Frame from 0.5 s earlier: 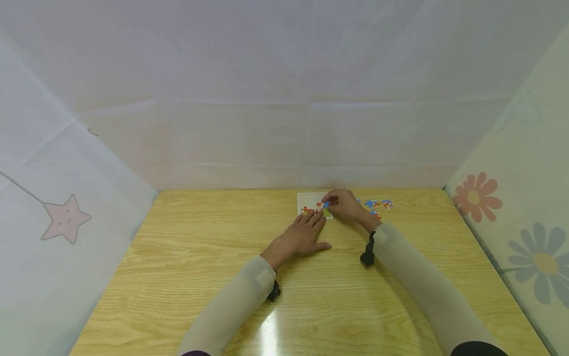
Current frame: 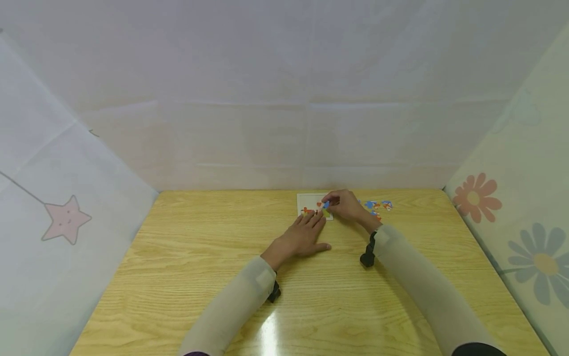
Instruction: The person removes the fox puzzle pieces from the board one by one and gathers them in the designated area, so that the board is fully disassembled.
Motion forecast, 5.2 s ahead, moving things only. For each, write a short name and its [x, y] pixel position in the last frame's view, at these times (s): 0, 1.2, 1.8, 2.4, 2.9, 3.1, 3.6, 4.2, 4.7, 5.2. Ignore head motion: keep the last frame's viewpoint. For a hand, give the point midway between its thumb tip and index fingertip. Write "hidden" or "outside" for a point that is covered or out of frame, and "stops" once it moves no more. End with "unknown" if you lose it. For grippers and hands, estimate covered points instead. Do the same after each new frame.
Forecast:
blue and orange puzzle piece: [324, 205] [337, 209] [352, 212] [366, 214] [376, 214] [380, 214] [389, 215] stops
right hand: [317, 205] [332, 209] [347, 212] [361, 213] [370, 214] [374, 215] [382, 215] stops

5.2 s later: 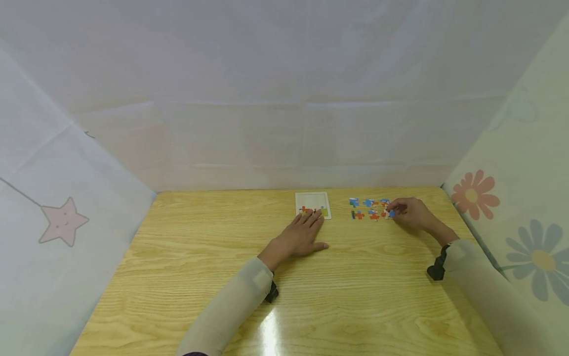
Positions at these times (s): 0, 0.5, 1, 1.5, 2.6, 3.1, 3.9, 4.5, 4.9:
right hand: [384, 214] [384, 214] [375, 207] [354, 204] [316, 201] [308, 203] [300, 205] stops

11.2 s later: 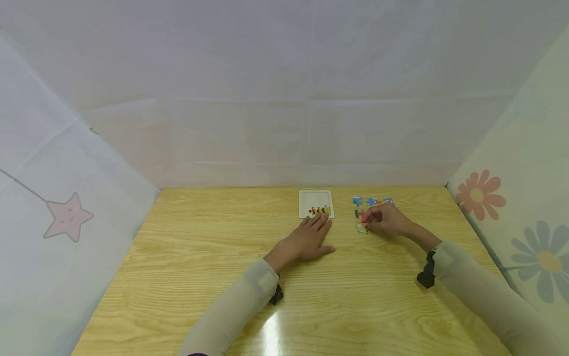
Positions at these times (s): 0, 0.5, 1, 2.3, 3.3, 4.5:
right hand: [356, 226] [357, 226] [358, 226] [338, 209] [319, 202] [310, 206]

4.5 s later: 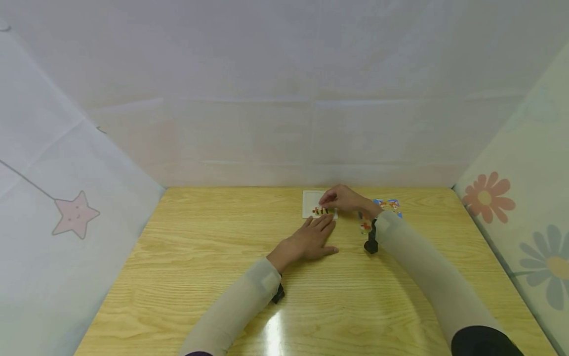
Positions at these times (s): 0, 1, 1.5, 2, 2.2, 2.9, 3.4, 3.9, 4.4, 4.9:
yellow and brown puzzle piece: [321, 211] [321, 211] [321, 210] [321, 210] [321, 208] [329, 205] [340, 208] [351, 213] [362, 220] [372, 227]
right hand: [314, 206] [316, 206] [316, 206] [316, 208] [316, 207] [323, 203] [335, 206] [347, 212] [357, 219] [368, 223]

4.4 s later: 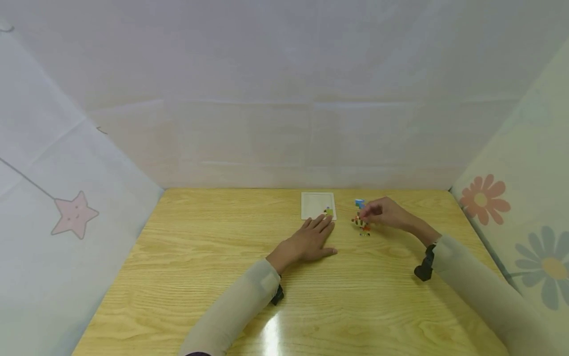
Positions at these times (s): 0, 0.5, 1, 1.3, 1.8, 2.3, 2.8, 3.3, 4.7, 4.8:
yellow and brown puzzle piece: [359, 222] [370, 228] [376, 230] stops
right hand: [355, 220] [366, 224] [374, 228] [376, 230] [376, 230] [376, 229] [376, 228] [370, 222] [336, 209] [335, 208]

